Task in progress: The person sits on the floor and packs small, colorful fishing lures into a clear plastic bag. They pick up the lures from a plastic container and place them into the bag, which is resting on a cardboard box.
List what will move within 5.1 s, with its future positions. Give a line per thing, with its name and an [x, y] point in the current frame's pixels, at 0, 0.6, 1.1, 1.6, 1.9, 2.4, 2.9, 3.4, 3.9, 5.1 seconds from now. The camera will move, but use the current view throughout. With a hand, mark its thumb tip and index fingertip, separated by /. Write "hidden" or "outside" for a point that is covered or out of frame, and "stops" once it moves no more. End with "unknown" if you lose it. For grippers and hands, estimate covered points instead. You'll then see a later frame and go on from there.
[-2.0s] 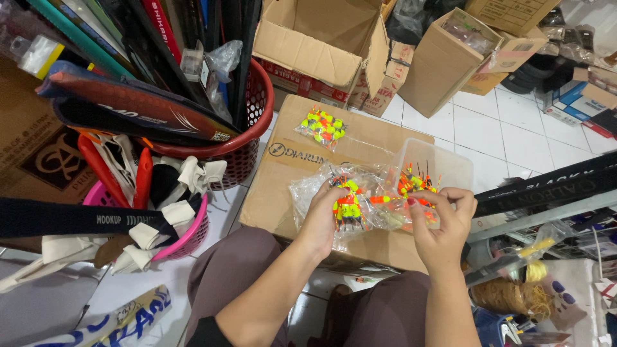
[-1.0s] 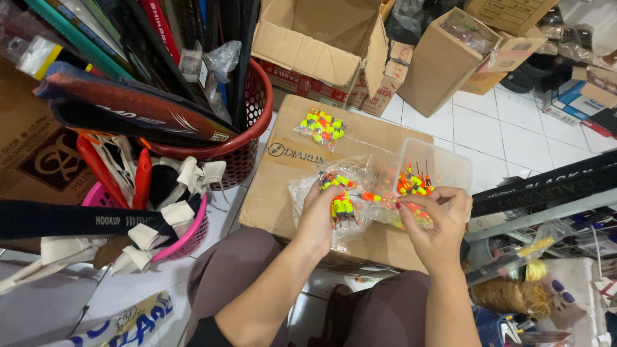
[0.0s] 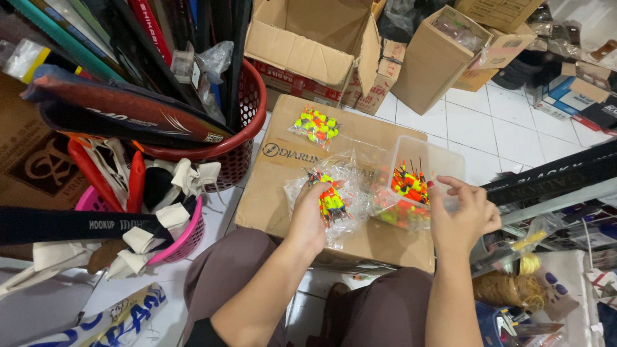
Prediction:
clear plastic bag of colorful fishing floats: [332, 197] [344, 198] [348, 201] [341, 200] stops
left hand: [328, 182]/[326, 177] [337, 177]/[337, 173] [339, 181]/[342, 176] [350, 193]/[335, 175] [348, 196]/[332, 179] [345, 195]/[339, 180] [351, 202]/[344, 181] [352, 199]/[342, 182] [350, 196]/[341, 182] [340, 187]/[335, 181]
right hand: [435, 187]/[441, 180] [391, 199]/[391, 190] [384, 207]/[379, 196] [385, 206]/[380, 210] [378, 212]/[385, 211] [387, 204]/[385, 212] [374, 220]/[374, 220] [372, 219]/[375, 215] [385, 204]/[384, 201] [384, 206]/[386, 203]

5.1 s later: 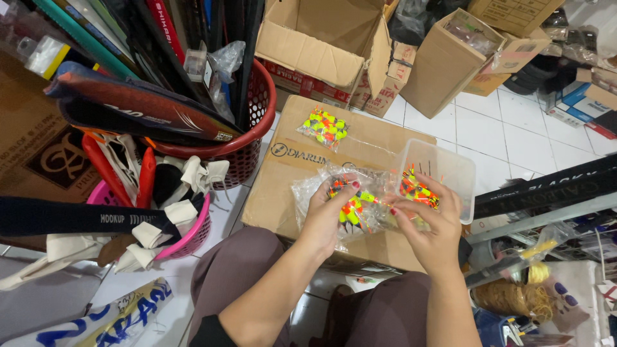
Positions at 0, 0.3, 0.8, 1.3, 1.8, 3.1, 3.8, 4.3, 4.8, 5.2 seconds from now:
clear plastic bag of colorful fishing floats: [352, 203] [349, 205] [338, 197] [339, 193] [357, 198] [355, 200] [354, 203] [351, 203] [349, 203] [341, 195]
yellow and orange fishing float: [368, 198] [373, 195] [431, 176] hidden hidden hidden hidden hidden hidden hidden
yellow and orange fishing float: hidden hidden hidden hidden hidden hidden [366, 193] [368, 193] [371, 194] [409, 189]
left hand: [349, 188]/[343, 182] [349, 185]/[344, 183] [336, 173]/[330, 176] [335, 191]/[328, 182] [354, 206]/[355, 179] [364, 204]/[355, 184] [353, 199]/[349, 184] [355, 199]/[348, 183] [353, 199]/[348, 186] [340, 184]/[332, 178]
right hand: [394, 209]/[396, 206] [403, 205]/[404, 202] [457, 190]/[459, 191] [450, 189]/[459, 177] [411, 210]/[396, 207] [383, 222]/[384, 213] [397, 207]/[397, 202] [396, 206]/[399, 200] [401, 203]/[401, 197] [440, 193]/[438, 196]

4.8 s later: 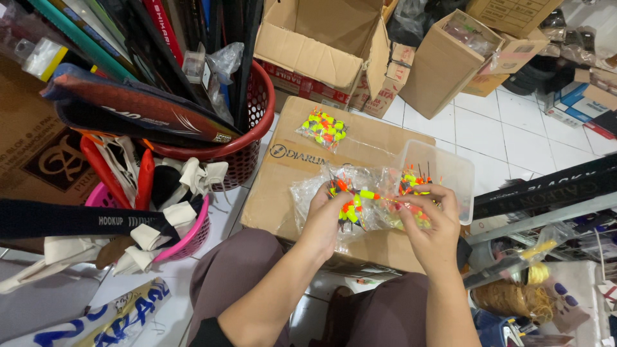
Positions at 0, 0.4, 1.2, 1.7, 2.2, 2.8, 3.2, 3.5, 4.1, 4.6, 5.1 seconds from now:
clear plastic bag of colorful fishing floats: [348, 204] [340, 196] [346, 190] [358, 192] [358, 197] [360, 198] [356, 198] [356, 196] [355, 199] [351, 199] [340, 196]
yellow and orange fishing float: [369, 195] [408, 190] hidden hidden hidden hidden hidden hidden hidden hidden hidden
left hand: [352, 200]/[346, 187] [338, 185]/[331, 179] [353, 204]/[338, 176] [363, 212]/[346, 175] [360, 215]/[356, 184] [362, 213]/[357, 185] [367, 207]/[356, 182] [366, 201]/[354, 180] [358, 195]/[352, 183] [359, 192]/[350, 184] [348, 189]/[339, 183]
right hand: [400, 204]/[400, 198] [439, 193]/[437, 197] [405, 213]/[416, 184] [406, 218]/[406, 206] [401, 211]/[399, 207] [391, 216]/[391, 207] [381, 221]/[386, 210] [389, 221]/[388, 213] [391, 214]/[389, 209] [386, 218]/[389, 211] [396, 209]/[395, 204]

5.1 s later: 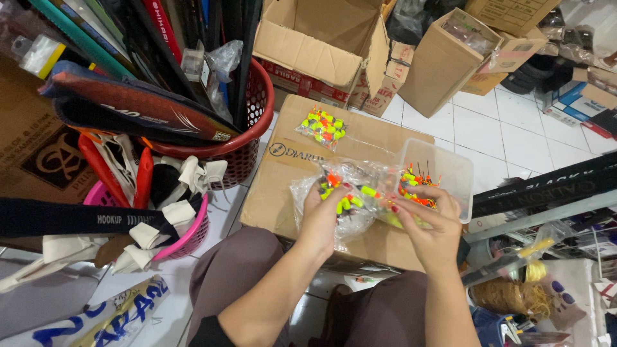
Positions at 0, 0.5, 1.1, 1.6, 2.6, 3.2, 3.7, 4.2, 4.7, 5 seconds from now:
clear plastic bag of colorful fishing floats: [340, 195] [328, 189] [327, 187] [341, 193] [353, 201] [355, 202] [353, 204] [351, 203] stops
yellow and orange fishing float: [370, 192] [402, 189] hidden hidden hidden hidden hidden hidden hidden hidden
left hand: [348, 188]/[339, 181] [333, 178]/[322, 175] [321, 182]/[317, 178] [339, 192]/[335, 179] [354, 212]/[346, 186] [359, 208]/[350, 186] [359, 206]/[354, 190] [355, 192]/[354, 187] [364, 196]/[354, 185] [368, 198]/[354, 183]
right hand: [396, 208]/[396, 203] [426, 198]/[426, 194] [451, 191]/[461, 179] [420, 202]/[415, 191] [381, 220]/[388, 224] [376, 222]/[380, 219] [376, 221]/[379, 205] [382, 216]/[386, 206] stops

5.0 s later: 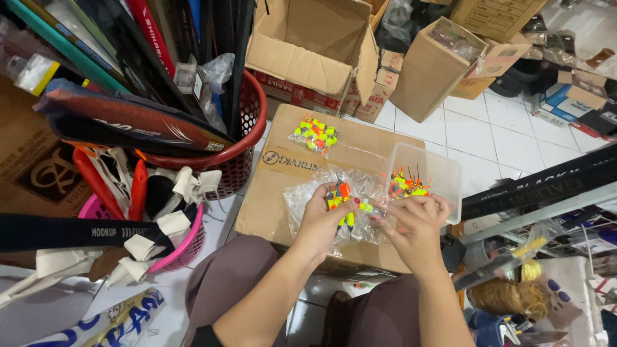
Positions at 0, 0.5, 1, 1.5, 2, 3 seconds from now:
clear plastic bag of colorful fishing floats: [342, 203] [342, 206] [338, 204] [338, 205] [325, 203] [351, 199]
yellow and orange fishing float: [365, 206] [369, 205] [364, 203] [366, 204] [416, 184] hidden
left hand: [358, 202]/[344, 188] [356, 200]/[345, 188] [347, 197]/[337, 189] [350, 195]/[341, 186] [318, 181]/[317, 186] [354, 219]/[346, 177]
right hand: [375, 216]/[378, 208] [381, 212]/[383, 206] [384, 211]/[384, 199] [383, 212]/[384, 207] [426, 194]/[427, 189] [400, 212]/[398, 203]

